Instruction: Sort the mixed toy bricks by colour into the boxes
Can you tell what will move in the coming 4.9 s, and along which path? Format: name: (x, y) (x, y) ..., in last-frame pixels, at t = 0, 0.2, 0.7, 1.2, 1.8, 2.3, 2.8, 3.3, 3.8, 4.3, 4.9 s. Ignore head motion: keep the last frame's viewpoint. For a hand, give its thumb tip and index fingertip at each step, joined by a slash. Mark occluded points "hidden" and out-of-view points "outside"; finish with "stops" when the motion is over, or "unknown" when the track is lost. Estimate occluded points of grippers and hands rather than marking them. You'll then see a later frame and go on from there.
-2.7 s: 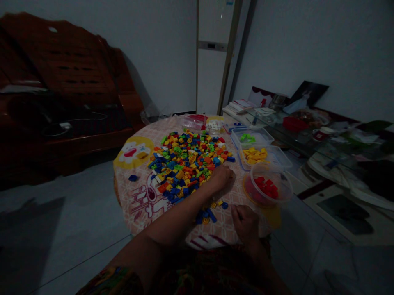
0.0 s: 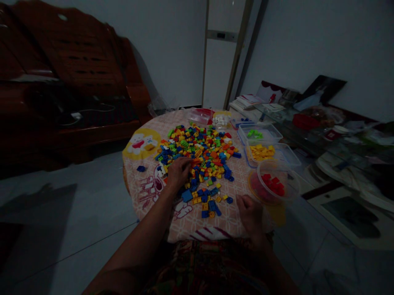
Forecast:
small yellow brick: hidden hidden (219, 183) (224, 182) (256, 151) hidden hidden hidden hidden hidden hidden
yellow square brick: hidden hidden hidden hidden hidden (215, 171) (218, 173) (242, 158) hidden hidden hidden
right hand: (238, 196)/(241, 209) (230, 187)/(230, 196) (221, 185)/(217, 181) (225, 185)/(221, 181) (257, 153)/(256, 146) (217, 173)/(214, 170) (220, 173)/(217, 174) (245, 158)/(240, 157) (245, 157)/(240, 154) (220, 174)/(219, 166) (225, 166)/(224, 171)

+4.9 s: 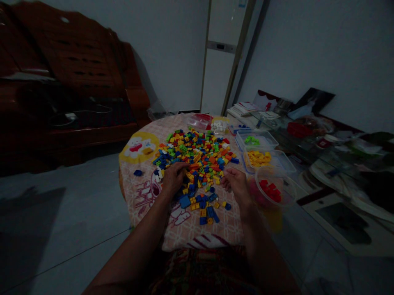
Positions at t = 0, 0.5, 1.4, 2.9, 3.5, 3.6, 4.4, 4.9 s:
small yellow brick: (221, 174) (229, 171) hidden hidden hidden hidden hidden hidden
left hand: (183, 170)/(189, 167) (183, 170)/(189, 167) (183, 170)/(190, 167) (205, 155)/(207, 152) (214, 173)/(216, 169) (217, 173)/(219, 171) (198, 157)/(201, 155) (185, 161)/(188, 161)
right hand: (223, 172)/(223, 176) (230, 169)/(231, 173) (210, 202)/(209, 194) (220, 169)/(219, 163) (223, 170)/(220, 165) stops

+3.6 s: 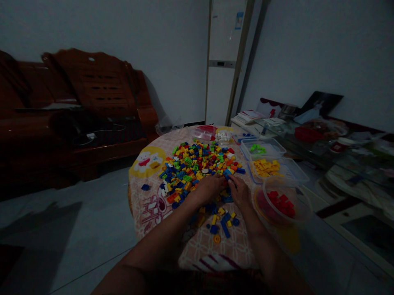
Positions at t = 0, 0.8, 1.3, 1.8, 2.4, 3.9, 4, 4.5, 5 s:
left hand: (223, 185)/(225, 182) (203, 168)/(206, 166) (191, 173)/(193, 172) (200, 171)/(201, 169) (197, 166)/(203, 164) (241, 173)/(249, 166) (221, 165)/(226, 162) (201, 168)/(202, 169) (201, 168)/(201, 168)

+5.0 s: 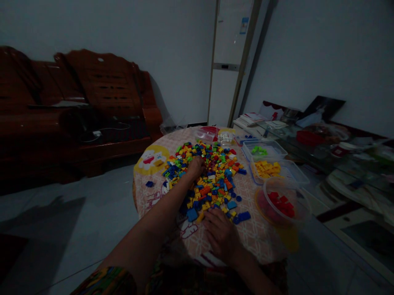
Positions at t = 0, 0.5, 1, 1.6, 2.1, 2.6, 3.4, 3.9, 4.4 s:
small red brick: hidden hidden hidden hidden hidden hidden (206, 164) (253, 176) hidden
left hand: (203, 167)/(203, 167) (203, 167)/(203, 166) (204, 166)/(204, 167) (204, 166)/(206, 166) (205, 165)/(206, 165) (190, 151)/(191, 148) (156, 162)/(155, 156) (163, 160)/(163, 155) (152, 167)/(151, 162)
right hand: (208, 231)/(200, 222) (224, 221)/(216, 215) (233, 218)/(225, 212) (237, 204)/(233, 196) (236, 204)/(233, 197) (232, 191)/(228, 184) (206, 167)/(208, 168) (246, 174)/(248, 177) unknown

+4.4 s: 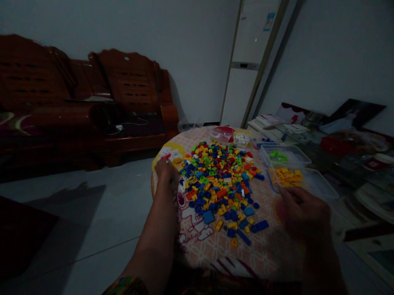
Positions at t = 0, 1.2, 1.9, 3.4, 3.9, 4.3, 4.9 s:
small red brick: hidden (217, 164) (285, 188) hidden hidden hidden hidden
small red brick: hidden hidden hidden (250, 165) (291, 190) hidden hidden
long blue brick: (259, 226) (259, 226) (259, 226) (259, 226) (259, 226) (259, 226) (259, 214)
left hand: (170, 164)/(168, 158) (175, 161)/(177, 159) stops

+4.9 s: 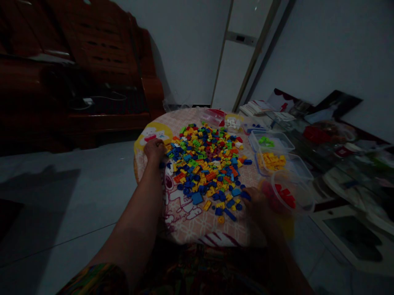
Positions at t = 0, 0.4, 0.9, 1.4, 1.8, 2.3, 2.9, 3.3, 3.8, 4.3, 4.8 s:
right hand: (245, 199)/(240, 192) (210, 175)/(206, 168) (220, 175)/(218, 172) (198, 167)/(194, 159) (201, 174)/(198, 170) (189, 167)/(184, 160) (216, 160)/(210, 158) (215, 170)/(210, 169) (229, 159)/(223, 157) (220, 163)/(215, 161) (223, 153)/(217, 150)

